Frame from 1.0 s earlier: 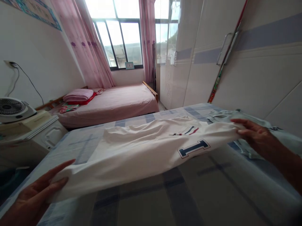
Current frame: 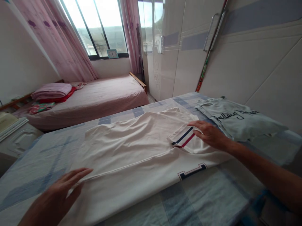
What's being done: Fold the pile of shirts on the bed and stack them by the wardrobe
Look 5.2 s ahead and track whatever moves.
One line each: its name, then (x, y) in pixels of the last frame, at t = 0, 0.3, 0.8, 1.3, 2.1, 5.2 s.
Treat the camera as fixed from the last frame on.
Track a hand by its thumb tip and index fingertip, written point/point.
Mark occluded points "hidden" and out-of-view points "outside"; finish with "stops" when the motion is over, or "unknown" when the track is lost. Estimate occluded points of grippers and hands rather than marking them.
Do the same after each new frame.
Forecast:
white T-shirt with navy OKR lettering: (142, 157) (139, 159) (140, 150) (140, 150) (139, 157) (139, 160)
left hand: (82, 184)/(91, 173) (81, 186)/(82, 189) (114, 173)/(121, 157) (96, 134)/(99, 127) (86, 156)/(91, 153) unknown
right hand: (195, 130)/(187, 126) (185, 128)/(183, 128) (170, 136)/(164, 128) (175, 108)/(171, 105) (188, 119)/(182, 120) (194, 113)/(195, 114)

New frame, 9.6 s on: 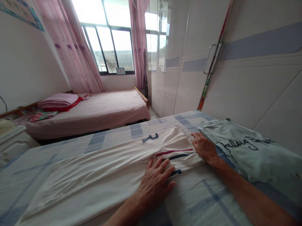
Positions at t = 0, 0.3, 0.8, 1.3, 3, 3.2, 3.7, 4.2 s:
white T-shirt with navy OKR lettering: (120, 171) (120, 171) (126, 174) (132, 170) (158, 152) (164, 157) (169, 152) (169, 152)
left hand: (177, 185)/(178, 170) (141, 149)/(143, 144) (135, 153)/(131, 144) unknown
right hand: (192, 139)/(189, 136) (182, 125)/(180, 123) (178, 123)/(178, 121) (170, 150)/(168, 143) (182, 125)/(171, 128) (181, 132)/(173, 136) (189, 136)/(183, 123) (191, 136)/(184, 131)

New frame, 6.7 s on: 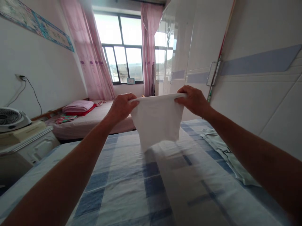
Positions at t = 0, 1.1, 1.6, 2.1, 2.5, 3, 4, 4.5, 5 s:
white T-shirt with navy OKR lettering: (159, 121) (162, 175) (162, 175) (163, 172) (163, 171) (164, 171) (170, 161) (171, 159) (170, 156)
left hand: (138, 102)/(138, 104) (159, 161)/(159, 152) (152, 158)/(147, 149) (142, 153)/(139, 157) (144, 157)/(140, 147) (149, 153)/(148, 146) (152, 156)/(154, 148) (166, 183)/(170, 165) (160, 165)/(163, 160)
right hand: (177, 99)/(177, 96) (167, 160)/(162, 149) (162, 160)/(160, 150) (181, 150)/(181, 147) (175, 153)/(175, 144) (175, 153)/(170, 145) (185, 157)/(181, 146) (184, 149)/(185, 145) (184, 148)/(184, 155)

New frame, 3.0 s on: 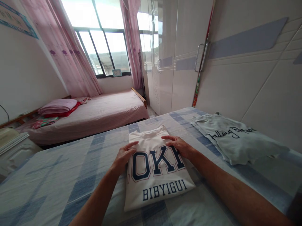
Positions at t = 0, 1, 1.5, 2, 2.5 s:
white T-shirt with navy OKR lettering: (155, 166) (160, 155) (162, 152) (161, 149) (178, 140)
left hand: (139, 149)/(138, 141) (142, 152)/(144, 143) (158, 176)/(161, 158) (152, 159)/(154, 154) (142, 153)/(144, 147)
right hand: (166, 144)/(161, 137) (176, 148)/(172, 137) (175, 139)/(176, 134) (175, 138)/(176, 146) (185, 126)/(180, 124)

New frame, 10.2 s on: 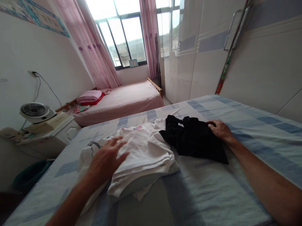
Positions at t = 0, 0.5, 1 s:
white shirt with pink print: (142, 154) (123, 168) (93, 192)

